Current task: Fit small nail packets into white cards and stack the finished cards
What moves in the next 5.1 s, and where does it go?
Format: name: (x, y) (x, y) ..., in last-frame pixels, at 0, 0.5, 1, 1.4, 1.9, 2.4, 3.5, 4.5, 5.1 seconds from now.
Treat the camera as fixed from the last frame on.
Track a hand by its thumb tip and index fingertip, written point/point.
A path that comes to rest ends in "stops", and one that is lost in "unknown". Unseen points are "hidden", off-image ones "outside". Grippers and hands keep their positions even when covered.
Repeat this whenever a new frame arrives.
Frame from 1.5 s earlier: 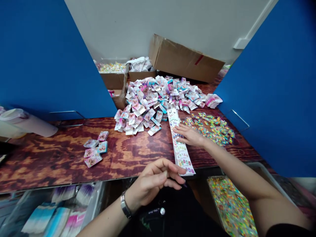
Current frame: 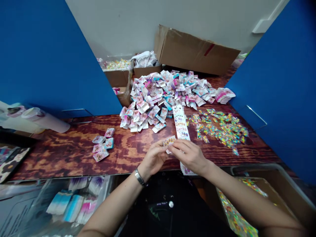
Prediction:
small printed card box with blue edge: (159, 128) (159, 128) (161, 126) (161, 139) (159, 151) (164, 143) (161, 143) stops
nail sticker strip: (169, 142) (177, 146) (205, 139) (205, 141) (207, 141) (170, 138) (167, 140) hidden hidden
small colorful nail packet: hidden hidden hidden (202, 139) (204, 139) (168, 138) (165, 141) (164, 142) (162, 142)
left hand: (170, 150)/(174, 142) (179, 146)/(178, 144) (163, 134)/(166, 129) (166, 147)/(166, 139) (154, 149)/(165, 143) (161, 149)/(163, 138) (159, 150)/(159, 139) (159, 149)/(159, 137) (156, 148)/(159, 138)
right hand: (173, 153)/(166, 148) (184, 146)/(179, 143) (204, 137)/(205, 139) (203, 141)/(203, 138) (203, 140)/(204, 139) (173, 140)/(171, 140) (171, 143)/(167, 144) (166, 144)/(165, 141) (164, 145)/(166, 139)

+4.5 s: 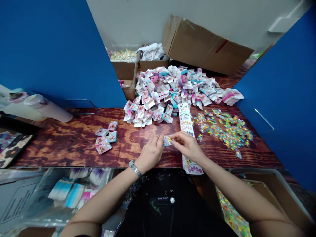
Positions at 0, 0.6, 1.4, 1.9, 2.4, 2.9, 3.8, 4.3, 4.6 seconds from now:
right hand: (172, 142)/(171, 139) (170, 142)/(172, 136) (170, 143)/(171, 140) (172, 144)/(166, 143) (170, 144)/(170, 141) (171, 143)/(167, 136) (167, 143)/(166, 138) (165, 141)/(164, 138) (168, 143)/(161, 137)

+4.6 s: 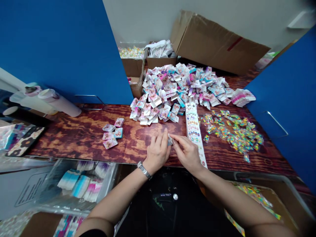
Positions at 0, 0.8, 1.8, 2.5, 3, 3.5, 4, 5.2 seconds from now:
small printed card box with blue edge: (170, 140) (126, 133) stops
small pink and white card box: hidden hidden (180, 126) (180, 126) (180, 126) (178, 126) (172, 136) (172, 146)
nail sticker strip: (194, 132) (196, 139) (176, 137) (210, 132) (204, 136) (208, 137) (188, 132) (181, 140)
small colorful nail packet: hidden hidden hidden hidden (205, 134) (205, 135) (186, 131) (179, 139)
left hand: (169, 144)/(168, 129) (153, 136)/(148, 124) (182, 147)/(182, 140) (188, 142)/(188, 137) (173, 131)/(173, 124) (180, 129)/(183, 127) (171, 126)/(177, 134) (174, 130)/(176, 140)
right hand: (175, 142)/(168, 135) (191, 136)/(188, 124) (179, 150)/(174, 140) (207, 134)/(206, 133) (203, 137)/(201, 134) (206, 137)/(207, 135) (194, 136)/(189, 132) (186, 145)/(180, 146)

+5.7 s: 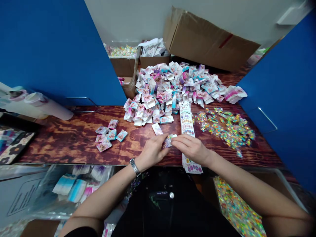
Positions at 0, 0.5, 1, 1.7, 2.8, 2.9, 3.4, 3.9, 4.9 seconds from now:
small pink and white card box: (168, 142) (168, 143) (171, 143) (168, 142) (167, 142) (167, 142) (149, 141) (126, 139) (126, 139)
stack of nail sticker strips: (188, 130) (188, 130) (188, 130) (188, 130) (188, 130) (188, 130) (188, 130) (189, 137) (188, 135)
left hand: (169, 149)/(171, 135) (167, 148)/(171, 137) (168, 149)/(171, 141) (164, 147)/(168, 133) (166, 147)/(164, 132) (166, 146)/(164, 132) (150, 143)/(147, 129) (182, 143)/(182, 137) (189, 139)/(186, 136)
right hand: (177, 146)/(171, 146) (177, 151)/(169, 150) (174, 144)/(173, 134) (170, 142)/(169, 139) (173, 143)/(169, 139) (173, 144)/(169, 138) (178, 145)/(174, 135) (193, 139)/(195, 130) (189, 140)/(192, 130)

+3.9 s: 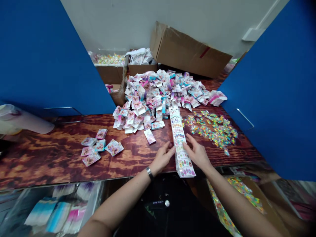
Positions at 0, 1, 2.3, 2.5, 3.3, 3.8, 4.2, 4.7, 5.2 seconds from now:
stack of nail sticker strips: (180, 142) (181, 139) (169, 150) (161, 161) (171, 142) (170, 142) (169, 138) (171, 136) (170, 139)
left hand: (174, 148)/(174, 142) (180, 144)/(178, 141) (167, 153)/(166, 148) (158, 165)/(160, 161) (174, 147)/(172, 142) (171, 149)/(165, 137) (171, 148)/(166, 137) (170, 147)/(166, 136) (169, 148)/(164, 138)
right hand: (184, 143)/(186, 134) (181, 144)/(183, 134) (184, 147)/(181, 138) (184, 147)/(181, 138) (183, 147)/(180, 138) (182, 147)/(183, 136) (180, 148)/(182, 137) (181, 145)/(184, 134) (180, 148)/(183, 136)

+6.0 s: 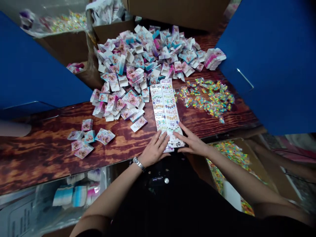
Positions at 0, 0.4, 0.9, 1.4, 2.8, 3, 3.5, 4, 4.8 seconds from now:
stack of nail sticker strips: (160, 117) (158, 113) (159, 114) (159, 113) (155, 113) stops
stack of nail sticker strips: (172, 113) (171, 112) (170, 113) (161, 103) stops
nail sticker strip: hidden hidden hidden hidden hidden (168, 132) (176, 134) (170, 129) (166, 124)
left hand: (170, 156)/(170, 138) (169, 147)/(168, 131) (168, 149)/(168, 134) (170, 148)/(170, 133) (159, 118)/(183, 122) (159, 118)/(161, 109) (171, 138)/(170, 122) (162, 132)/(161, 120) (160, 126)/(167, 124)
right hand: (179, 150)/(174, 133) (179, 143)/(173, 131) (182, 147)/(178, 129) (184, 146)/(182, 135) unknown

